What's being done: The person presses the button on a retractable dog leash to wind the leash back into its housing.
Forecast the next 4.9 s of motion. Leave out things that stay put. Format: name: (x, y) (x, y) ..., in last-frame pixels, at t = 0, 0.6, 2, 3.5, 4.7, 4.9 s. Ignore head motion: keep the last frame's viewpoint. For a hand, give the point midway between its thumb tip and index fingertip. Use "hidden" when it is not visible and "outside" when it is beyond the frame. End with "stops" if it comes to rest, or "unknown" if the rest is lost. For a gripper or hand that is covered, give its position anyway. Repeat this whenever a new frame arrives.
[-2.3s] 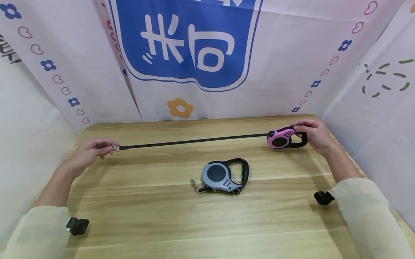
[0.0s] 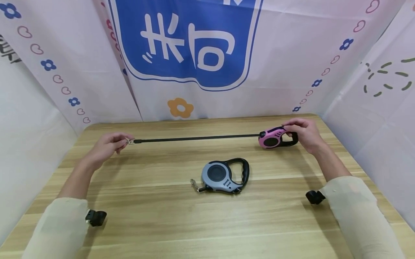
pink retractable dog leash: (274, 138) (272, 138) (267, 138) (258, 137) (253, 137) (252, 137)
left hand: (125, 139) (128, 139) (136, 139) (140, 138) (148, 137) (149, 136)
right hand: (277, 126) (274, 126) (267, 126) (260, 125) (255, 124) (254, 124)

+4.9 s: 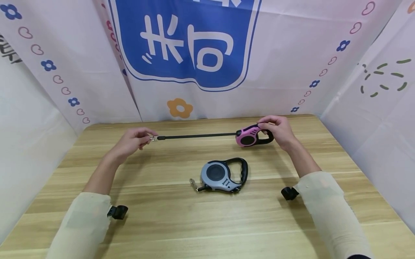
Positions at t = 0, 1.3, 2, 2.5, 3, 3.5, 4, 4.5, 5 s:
pink retractable dog leash: (251, 137) (245, 137) (241, 135) (239, 136) (237, 136) (237, 136) (235, 136) stops
left hand: (148, 136) (154, 136) (158, 135) (161, 135) (162, 134) (164, 135) (166, 135) stops
right hand: (252, 124) (246, 125) (243, 124) (240, 124) (238, 124) (237, 125) (236, 125) (234, 125) (233, 125)

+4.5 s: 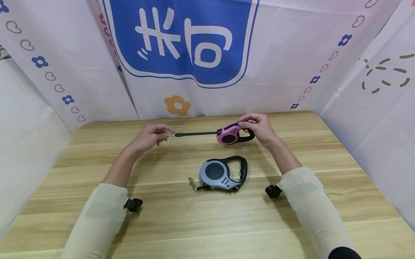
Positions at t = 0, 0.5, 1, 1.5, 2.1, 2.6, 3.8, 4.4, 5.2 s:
pink retractable dog leash: (232, 135) (231, 134) (229, 135) (227, 136) (225, 136) (224, 137) (218, 137) stops
left hand: (165, 133) (166, 133) (168, 133) (171, 133) (174, 133) (177, 133) (181, 132) stops
right hand: (233, 123) (232, 123) (230, 124) (228, 124) (226, 125) (225, 126) (221, 125) (217, 125) (217, 126)

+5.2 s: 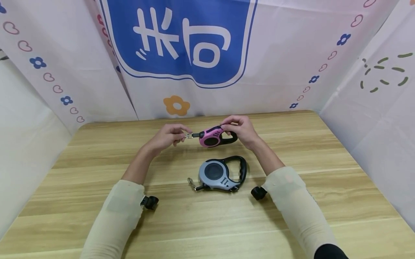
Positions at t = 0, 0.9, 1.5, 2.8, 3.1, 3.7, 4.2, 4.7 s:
left hand: (182, 134) (184, 137) (177, 137) (158, 141) (158, 141) (155, 142) (153, 144) (153, 146)
right hand: (216, 126) (217, 124) (216, 123) (214, 120) (215, 121) (216, 133) (217, 142) (216, 145)

